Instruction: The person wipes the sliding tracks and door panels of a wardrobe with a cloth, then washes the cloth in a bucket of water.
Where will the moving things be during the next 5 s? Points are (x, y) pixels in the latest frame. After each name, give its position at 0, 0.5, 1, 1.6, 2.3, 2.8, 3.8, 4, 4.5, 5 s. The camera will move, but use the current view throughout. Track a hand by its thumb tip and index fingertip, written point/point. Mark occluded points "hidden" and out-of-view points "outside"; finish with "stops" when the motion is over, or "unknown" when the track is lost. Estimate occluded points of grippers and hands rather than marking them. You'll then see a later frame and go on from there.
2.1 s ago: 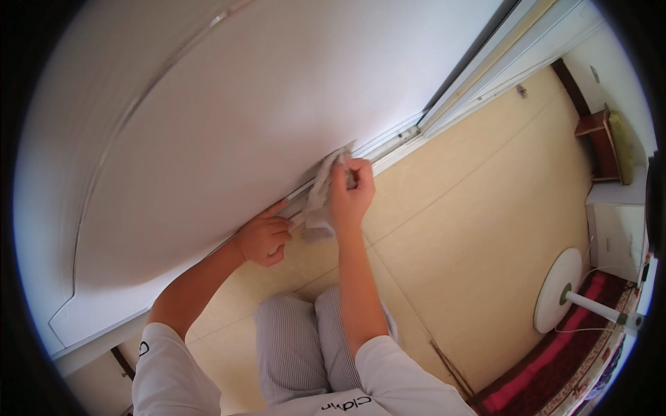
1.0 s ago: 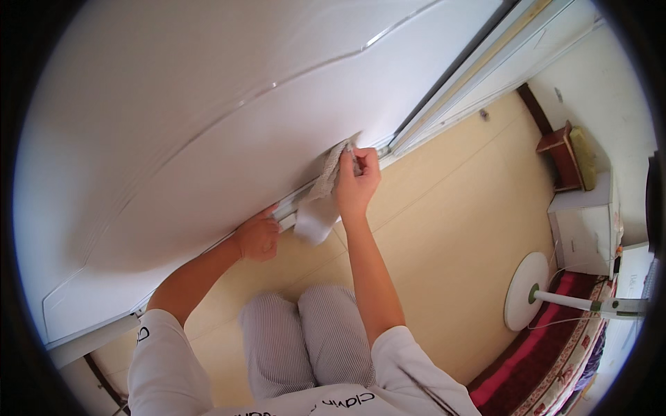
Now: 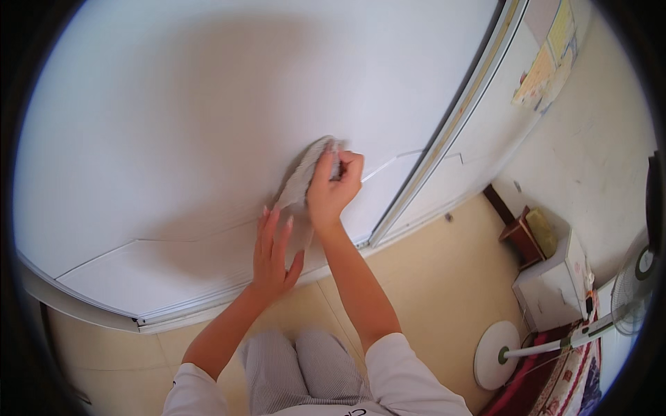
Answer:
grey cleaning cloth: (307, 177) (326, 201) (280, 199) (260, 294) (182, 230) (91, 249) (79, 254) (104, 235) (203, 144) outside
left hand: (298, 252)/(291, 221) (285, 218)/(281, 189) (273, 239)/(270, 210) (273, 314)/(229, 286) (168, 305)/(154, 261) (167, 250)/(132, 239) (169, 246)/(145, 234) (165, 255)/(137, 243) (183, 207)/(131, 172) (241, 23)/outside
right hand: (330, 153)/(334, 157) (355, 163)/(356, 169) (279, 164)/(279, 165) (268, 259)/(266, 253) (199, 245)/(177, 219) (106, 260)/(94, 270) (89, 270)/(81, 271) (119, 249)/(108, 251) (217, 170)/(188, 162) (310, 9)/outside

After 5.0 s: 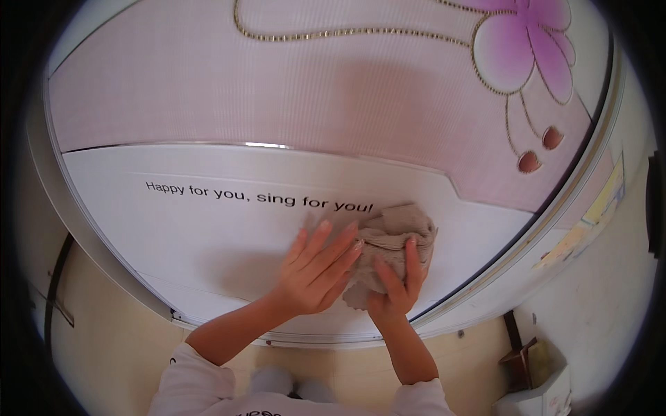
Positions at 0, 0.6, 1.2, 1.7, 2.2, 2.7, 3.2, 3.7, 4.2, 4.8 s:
grey cleaning cloth: (387, 245) (312, 203) (283, 190) (295, 194) (273, 200) hidden hidden hidden hidden hidden
left hand: (341, 273)/(351, 247) (284, 230)/(239, 198) (258, 206)/(215, 142) (259, 223)/(258, 180) (240, 237)/(240, 160) unknown
right hand: (376, 270)/(377, 254) (294, 238)/(276, 219) (253, 229)/(263, 194) (295, 230)/(291, 191) (303, 249)/(292, 170) unknown

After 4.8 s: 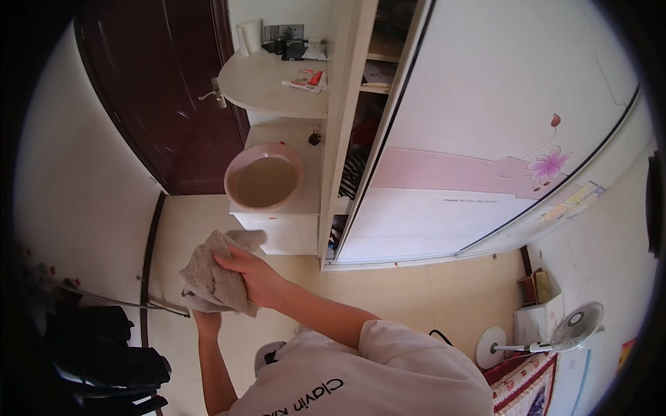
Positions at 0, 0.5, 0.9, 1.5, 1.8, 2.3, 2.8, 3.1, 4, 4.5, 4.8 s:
grey cleaning cloth: (219, 276) (210, 217) (202, 206) (242, 148) (263, 177) (276, 189) hidden hidden (280, 223) (272, 204) (267, 196)
left hand: (213, 294)/(203, 277) (179, 207)/(187, 198) (179, 193)/(195, 195) (219, 143)/(228, 139) (254, 157)/(256, 158) (259, 189)/(283, 181) (262, 198)/(285, 192) (267, 199)/(288, 194) (261, 189)/(276, 196) (283, 184)/(292, 181) (276, 163)/(285, 162)
right hand: (220, 256)/(207, 248) (231, 231)/(240, 203) (216, 210)/(232, 191) (266, 162)/(269, 152) (280, 196)/(282, 190) (264, 186)/(281, 182) (269, 197)/(288, 203) (277, 204)/(288, 209) (266, 210)/(281, 212) (272, 211)/(283, 215) (261, 202)/(270, 202)

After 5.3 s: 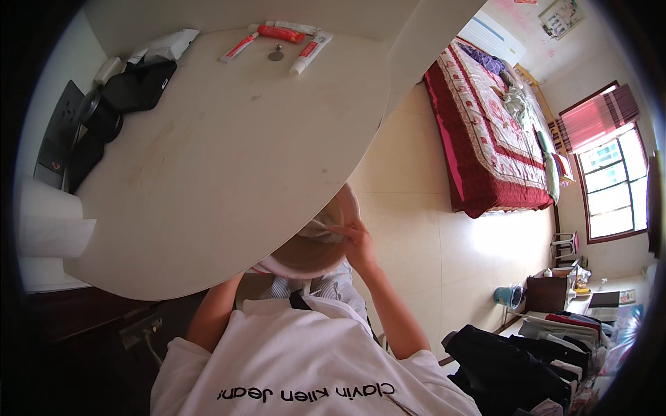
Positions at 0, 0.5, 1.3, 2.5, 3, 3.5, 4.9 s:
grey cleaning cloth: (321, 229) (312, 248) (297, 239) (303, 235) (314, 229) (304, 225) (305, 215)
left hand: (261, 230)/(259, 217) (288, 223)/(289, 211) (285, 244)/(299, 240) (265, 239)/(277, 217) (299, 243)/(297, 214) (288, 216)/(285, 201) (283, 219)/(285, 204)
right hand: (346, 240)/(332, 228) (314, 243)/(314, 232) (302, 244)/(299, 226) (322, 246)/(326, 225) (330, 232)/(318, 214) (318, 220)/(318, 203) (321, 223)/(313, 212)

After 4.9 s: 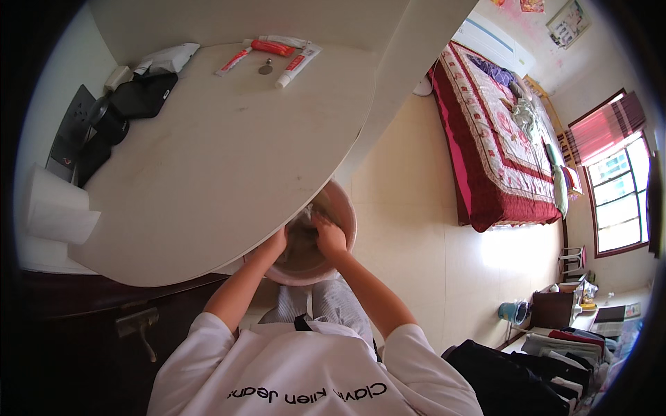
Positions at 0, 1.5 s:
left hand: (283, 226)/(285, 212) (268, 233)/(264, 223)
right hand: (319, 231)/(312, 221) (356, 213)/(347, 201)

